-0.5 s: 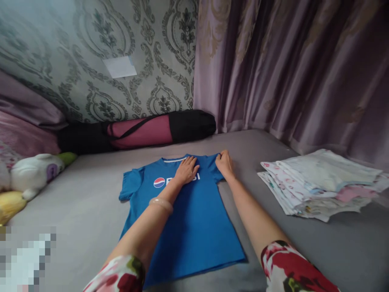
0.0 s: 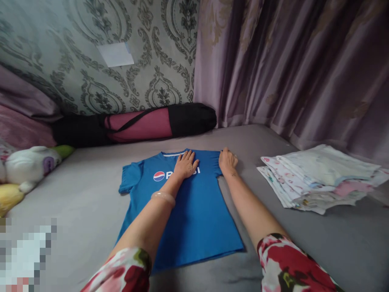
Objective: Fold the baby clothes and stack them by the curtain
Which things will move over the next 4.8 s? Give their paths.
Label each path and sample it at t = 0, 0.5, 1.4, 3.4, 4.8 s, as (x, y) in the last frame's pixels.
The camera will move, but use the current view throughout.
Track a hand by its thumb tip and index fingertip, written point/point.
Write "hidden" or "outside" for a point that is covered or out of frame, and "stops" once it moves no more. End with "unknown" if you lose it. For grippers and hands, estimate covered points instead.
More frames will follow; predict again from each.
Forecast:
blue Pepsi T-shirt: (179, 207) (177, 202) (177, 202) (172, 204) (169, 205)
left hand: (198, 161)/(195, 153) (198, 161)/(194, 153) (197, 161)/(195, 153) (223, 161)/(223, 159) (186, 157)/(182, 156)
right hand: (223, 152)/(223, 152) (205, 159)/(206, 152) (208, 230)/(202, 206) (230, 231)/(229, 233) (198, 212)/(192, 206)

